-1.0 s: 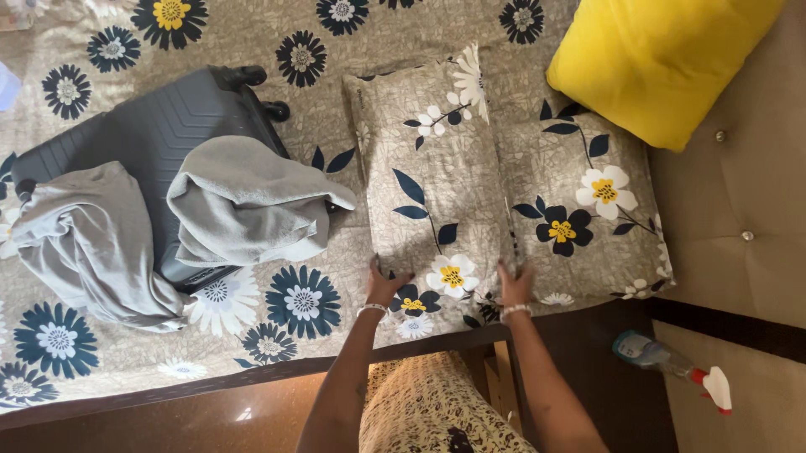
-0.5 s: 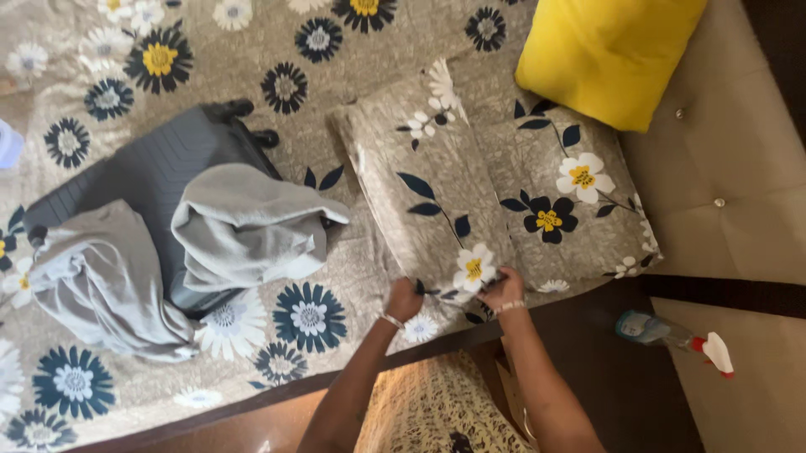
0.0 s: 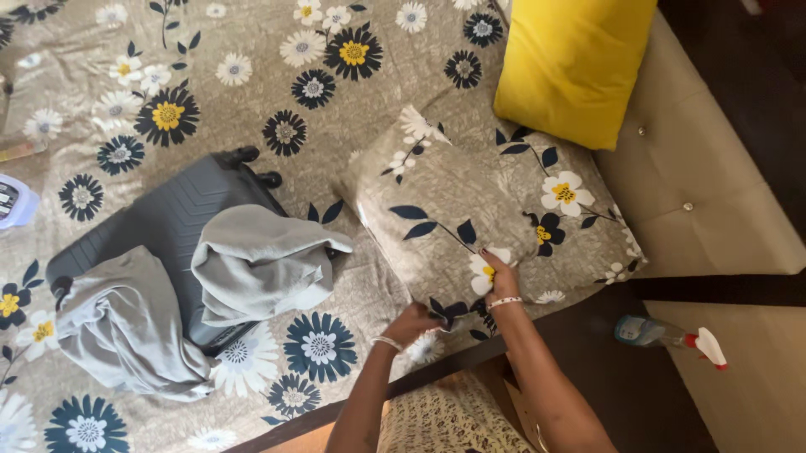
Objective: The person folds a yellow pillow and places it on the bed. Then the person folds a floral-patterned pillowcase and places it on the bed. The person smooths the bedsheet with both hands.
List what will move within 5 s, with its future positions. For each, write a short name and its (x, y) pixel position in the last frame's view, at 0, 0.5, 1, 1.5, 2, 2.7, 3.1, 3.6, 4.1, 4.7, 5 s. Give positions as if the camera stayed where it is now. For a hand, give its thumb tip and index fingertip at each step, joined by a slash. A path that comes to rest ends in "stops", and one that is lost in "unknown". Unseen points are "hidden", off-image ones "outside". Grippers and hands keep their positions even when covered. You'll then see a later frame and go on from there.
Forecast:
beige floral pillow: (441, 226) (464, 284) (457, 240) outside outside outside outside (449, 23) stops
left hand: (440, 317)/(438, 316) (402, 273)/(416, 269) (414, 243)/(415, 236) outside (411, 180)/(375, 151) (397, 176)/(379, 157) (395, 179)/(378, 160) (394, 173)/(377, 153) (393, 175)/(376, 156) (391, 180)/(375, 161) (393, 173)/(377, 153)
right hand: (484, 252)/(482, 251) (518, 322)/(524, 312) (533, 277)/(530, 272) (511, 24)/(524, 27) (478, 95)/(489, 84) (431, 54)/(437, 55) (451, 20)/(450, 19) (376, 34)/(379, 6) outside outside (422, 15)/outside

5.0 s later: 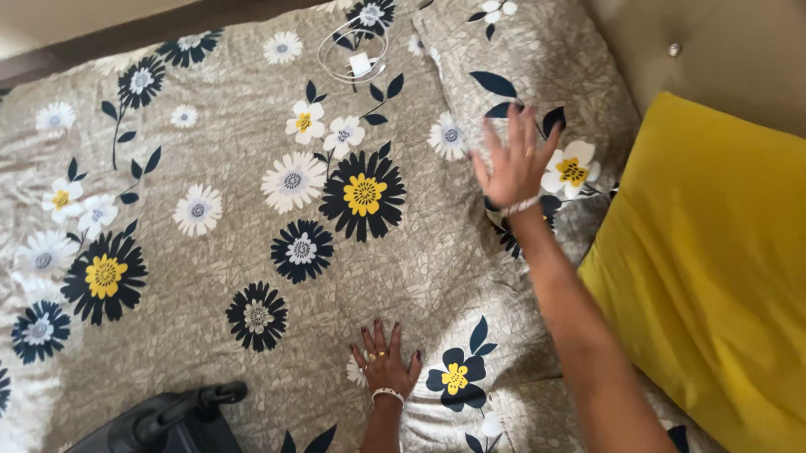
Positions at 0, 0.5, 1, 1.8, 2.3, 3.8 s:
yellow pillow: (715, 271) (715, 271) (715, 271) (715, 271) (715, 271) (722, 250)
left hand: (415, 352)/(395, 322) (408, 354)/(388, 322) (404, 341)/(378, 311) outside outside outside
right hand: (482, 152)/(498, 117) (440, 345)/(456, 299) outside outside outside (802, 400)/outside

